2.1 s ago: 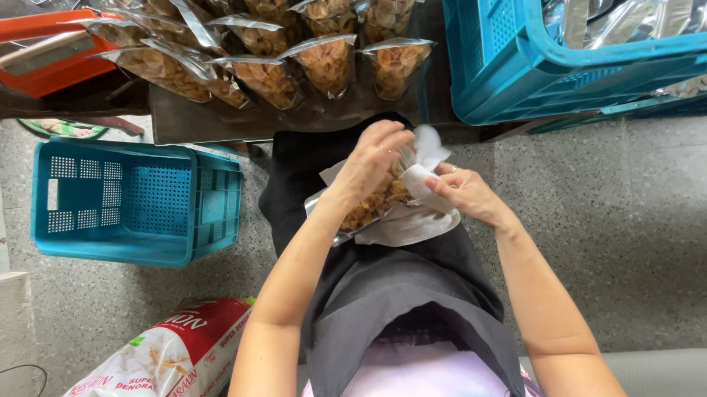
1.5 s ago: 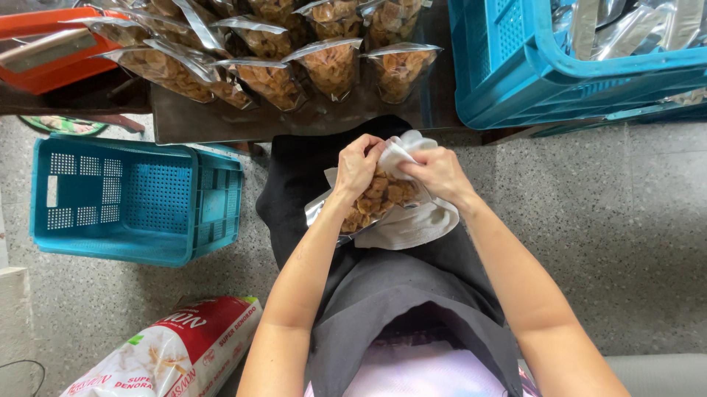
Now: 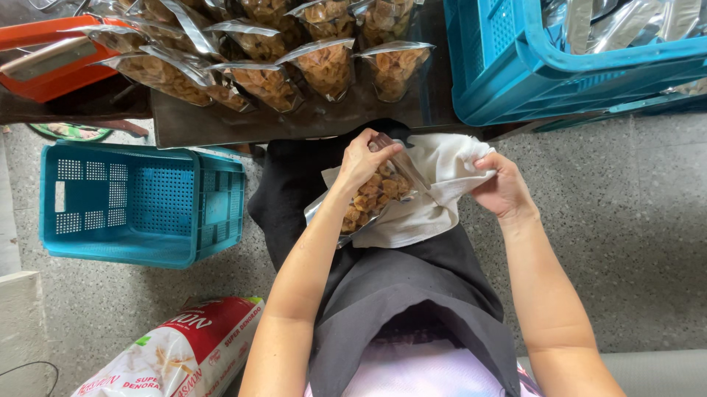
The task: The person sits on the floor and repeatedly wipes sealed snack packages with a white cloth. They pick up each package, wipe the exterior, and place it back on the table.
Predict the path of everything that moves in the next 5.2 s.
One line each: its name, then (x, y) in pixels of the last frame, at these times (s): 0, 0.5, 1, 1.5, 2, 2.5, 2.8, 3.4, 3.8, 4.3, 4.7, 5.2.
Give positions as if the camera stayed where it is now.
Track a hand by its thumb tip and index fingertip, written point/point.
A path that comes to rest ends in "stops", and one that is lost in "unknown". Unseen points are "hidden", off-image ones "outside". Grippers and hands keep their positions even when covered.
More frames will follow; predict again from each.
white cloth: (440, 182) (437, 182) (421, 209) (421, 209) (418, 213) (418, 212) (420, 211) (423, 207) (425, 207) (410, 222) (414, 219) (419, 218)
left hand: (402, 147)/(383, 141) (402, 147)/(388, 142) (398, 144)/(389, 142) (396, 146)/(389, 141) (395, 145)/(390, 143) (398, 147)/(390, 141) (400, 147)/(392, 143) (402, 150)/(392, 144) (398, 150)/(391, 142) (399, 150)/(394, 139) (384, 145)/(387, 141) (383, 145)/(383, 142)
right hand: (478, 163)/(464, 150) (463, 150)/(450, 147) (407, 159)/(407, 146) (402, 159)/(405, 146) (405, 155)/(403, 145) (404, 156)/(405, 143) (406, 154)/(404, 146) (413, 152)/(403, 149) (414, 148)/(409, 142) (409, 168)/(411, 153) (395, 160)/(408, 146) (393, 155)/(395, 144)

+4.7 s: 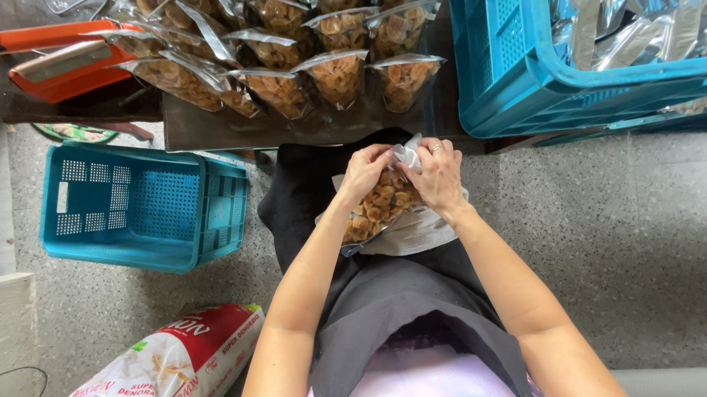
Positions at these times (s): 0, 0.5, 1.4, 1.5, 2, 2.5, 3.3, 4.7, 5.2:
white cloth: (418, 225) (422, 224) (427, 220) (427, 220) (388, 205) (410, 201) (422, 189) (422, 189) (414, 201)
clear and silver snack pouch: (378, 204) (380, 204) (384, 199) (383, 199) (310, 201) (164, 130) (149, 103) stops
clear and silver snack pouch: hidden hidden hidden hidden hidden hidden hidden outside (308, 158)
left hand: (390, 152)/(393, 148) (389, 152)/(389, 150) (398, 147)/(396, 148) (396, 147)/(397, 146) (272, 190)/(274, 183) (117, 129)/(124, 120) (219, 56)/(222, 65) outside (242, 168)/(242, 145)
right hand: (401, 166)/(414, 154) (400, 162)/(402, 152) (430, 195)/(433, 188) (432, 197)/(437, 191) (385, 185)/(388, 179) (372, 226)/(368, 209) outside (511, 122)/(513, 115) (364, 198)/(378, 192)

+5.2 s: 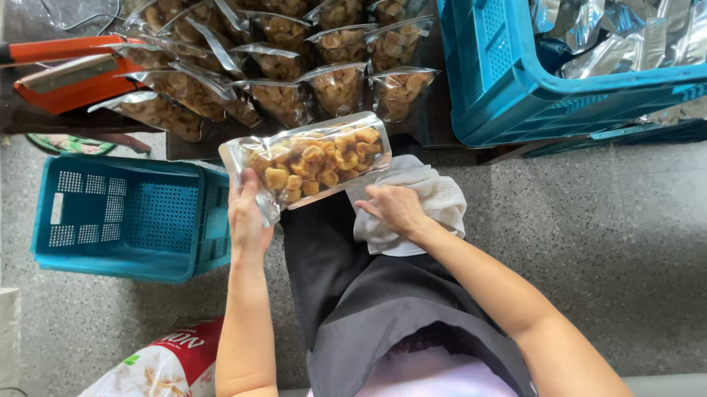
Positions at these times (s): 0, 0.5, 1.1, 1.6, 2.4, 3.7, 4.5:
white cloth: (414, 205) (481, 177) (418, 210) (408, 190) (419, 203) (412, 196) (427, 199)
clear and silver snack pouch: (312, 163) (386, 185) (377, 195) (372, 201) (380, 205) (366, 198) (374, 205)
left hand: (249, 172)/(249, 150) (338, 189)/(344, 181) (340, 203)/(347, 193) (349, 206)/(347, 187) (357, 231)/(361, 226) (359, 202)/(358, 205) (344, 226)/(345, 225)
right hand: (365, 203)/(379, 196) (528, 172)/(501, 154) (434, 165)/(431, 163) (351, 215)/(349, 183) (404, 227)/(389, 201) (406, 250)/(398, 235) (415, 175)/(409, 164)

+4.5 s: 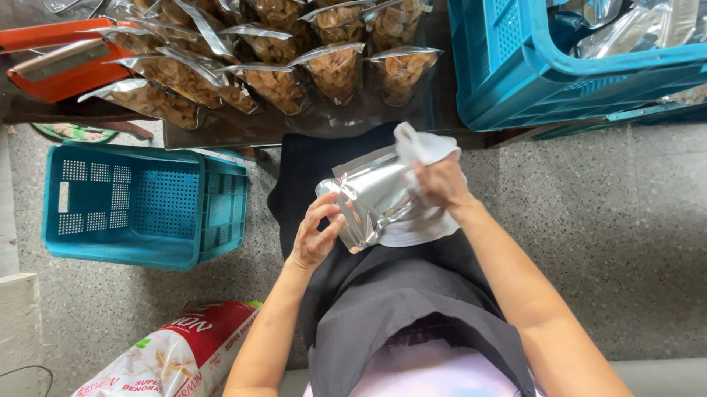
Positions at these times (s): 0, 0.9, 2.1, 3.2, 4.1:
white cloth: (429, 190) (437, 203) (430, 208) (426, 218) (421, 217)
clear and silver snack pouch: (373, 196) (390, 191) stops
left hand: (343, 218)/(344, 217) (404, 147)/(403, 134) (398, 140)/(396, 140) (413, 148)/(410, 138) (401, 142)/(403, 138)
right hand: (416, 165)/(410, 154) (438, 192)/(433, 190) (447, 189)/(433, 182) (427, 172)/(436, 156) (414, 155)/(420, 141)

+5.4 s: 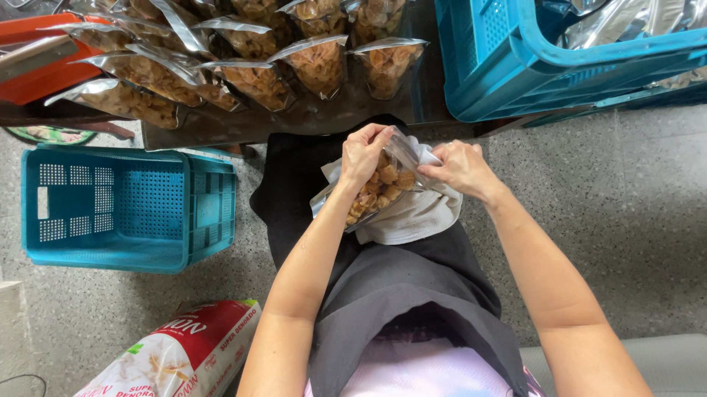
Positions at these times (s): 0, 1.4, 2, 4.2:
white cloth: (424, 210) (427, 209) (401, 215) (423, 185)
clear and silver snack pouch: (378, 185) (379, 184) (368, 205) (174, 114)
left hand: (390, 128)/(389, 129) (387, 128)/(388, 129) (378, 183)/(390, 173) (388, 78)/(386, 39)
right hand: (418, 171)/(425, 168) (418, 170)/(422, 165) (416, 202)/(421, 194) outside

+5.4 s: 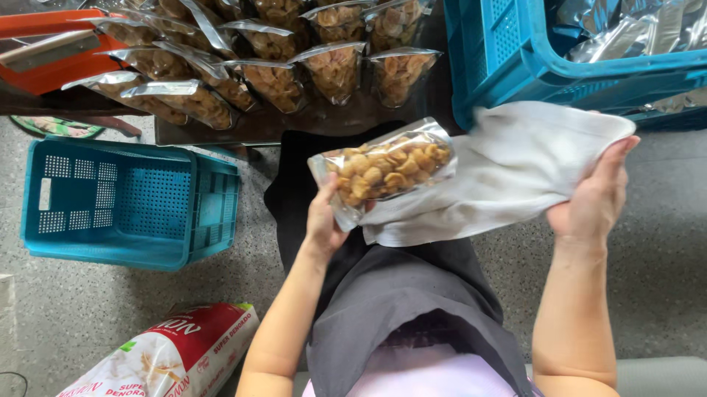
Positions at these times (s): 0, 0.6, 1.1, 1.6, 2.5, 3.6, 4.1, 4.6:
white cloth: (503, 168) (435, 194) (412, 178) (439, 201) (433, 196) (410, 184) (402, 181) (438, 193)
clear and silver snack pouch: (384, 169) (372, 183) (367, 189) (384, 175) (379, 186) (363, 188) (364, 212) (366, 196)
left hand: (332, 173)/(349, 162) (339, 189)/(341, 175) (348, 199)/(353, 188) (344, 188)/(348, 181) (339, 205)/(338, 205) (340, 188)/(336, 188) (340, 214)/(342, 214) (338, 205)/(337, 209)
right hand: (635, 145)/(589, 116) (410, 159)/(412, 151) (355, 212)/(345, 190) (493, 143)/(478, 144) (435, 151)/(434, 152) (483, 200)/(452, 191) (361, 205)/(359, 196) (497, 144)/(473, 140)

